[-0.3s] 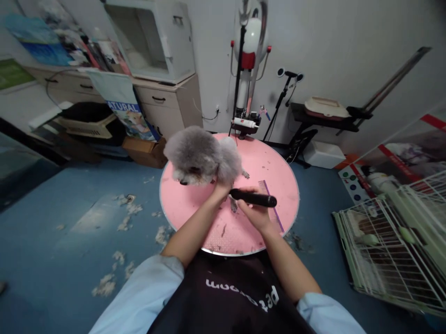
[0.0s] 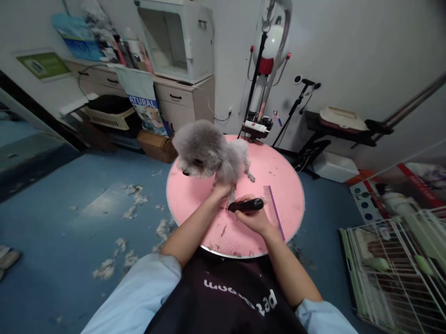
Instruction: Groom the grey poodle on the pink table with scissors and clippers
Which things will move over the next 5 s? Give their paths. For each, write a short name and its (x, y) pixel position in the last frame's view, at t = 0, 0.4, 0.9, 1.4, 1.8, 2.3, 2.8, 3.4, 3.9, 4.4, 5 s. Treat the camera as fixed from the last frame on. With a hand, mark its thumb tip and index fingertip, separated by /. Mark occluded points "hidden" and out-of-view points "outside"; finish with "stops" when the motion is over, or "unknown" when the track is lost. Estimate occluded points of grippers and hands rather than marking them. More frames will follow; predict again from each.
black electric clippers: (246, 206) (259, 185) (255, 183) (255, 196) (261, 203) (255, 191) (244, 180) (241, 176) (240, 183) (252, 188) (244, 172)
left hand: (238, 174)/(233, 178) (228, 177)/(225, 179) (225, 173)/(222, 177) (222, 171)/(220, 176) (220, 170)/(220, 175) (219, 171)/(218, 176) (220, 172)/(219, 175) (221, 171)/(223, 172) (224, 171)/(223, 172) (221, 171)/(222, 175) (215, 175)/(218, 176)
right hand: (237, 207)/(240, 198) (249, 190)/(252, 183) (249, 186)/(252, 179) (251, 197)/(254, 190) (252, 202)/(259, 196) (247, 193)/(251, 186) (244, 180)/(242, 178) (239, 177)/(237, 173) (240, 182)/(237, 177) (249, 187)/(251, 184) (240, 171)/(241, 171)

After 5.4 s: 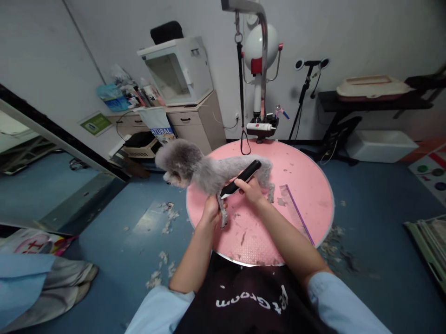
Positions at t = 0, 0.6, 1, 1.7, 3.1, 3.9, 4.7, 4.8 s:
black electric clippers: (241, 179) (253, 194) (236, 212) (233, 208) (244, 208) (255, 202) (258, 200) (257, 196)
left hand: (218, 187)/(223, 189) (216, 188)/(219, 199) (220, 193)/(220, 203) unknown
right hand: (234, 180)/(234, 182) (242, 194)/(245, 188) (230, 209)/(230, 200) (233, 210)/(226, 211) (244, 203)/(239, 203) (254, 195)/(250, 190) (250, 198)/(255, 192) (252, 196)/(254, 191)

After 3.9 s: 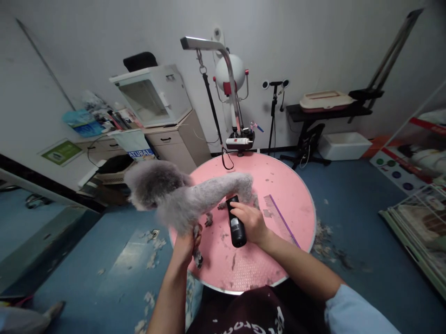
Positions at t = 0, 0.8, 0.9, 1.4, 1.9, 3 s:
black electric clippers: (236, 221) (240, 217) (238, 213) (241, 222) (238, 214) (230, 229)
right hand: (235, 214)/(229, 209) (232, 216)/(235, 210) (234, 214)/(235, 209) (233, 217)/(234, 211) (234, 216)/(233, 212) (229, 223)/(224, 225)

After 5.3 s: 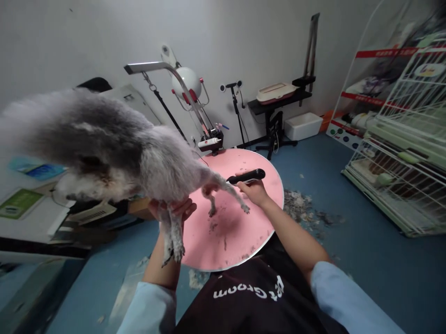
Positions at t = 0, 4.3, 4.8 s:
black electric clippers: (246, 176) (225, 201) (229, 197)
grey poodle: (150, 165) hidden (141, 174)
right hand: (237, 184)/(237, 177) (231, 196)/(229, 199) unknown

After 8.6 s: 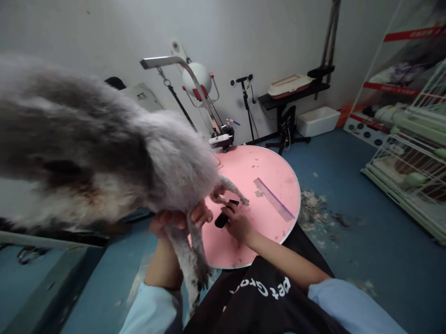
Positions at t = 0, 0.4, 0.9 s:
black electric clippers: (226, 213) (242, 216) (223, 213)
grey poodle: (146, 162) (151, 123) (163, 116)
left hand: (168, 209)/(183, 225) (180, 141)/(199, 144) (184, 129)/(209, 126)
right hand: (227, 218)/(220, 208) (247, 212)/(240, 208) (224, 221)/(223, 208)

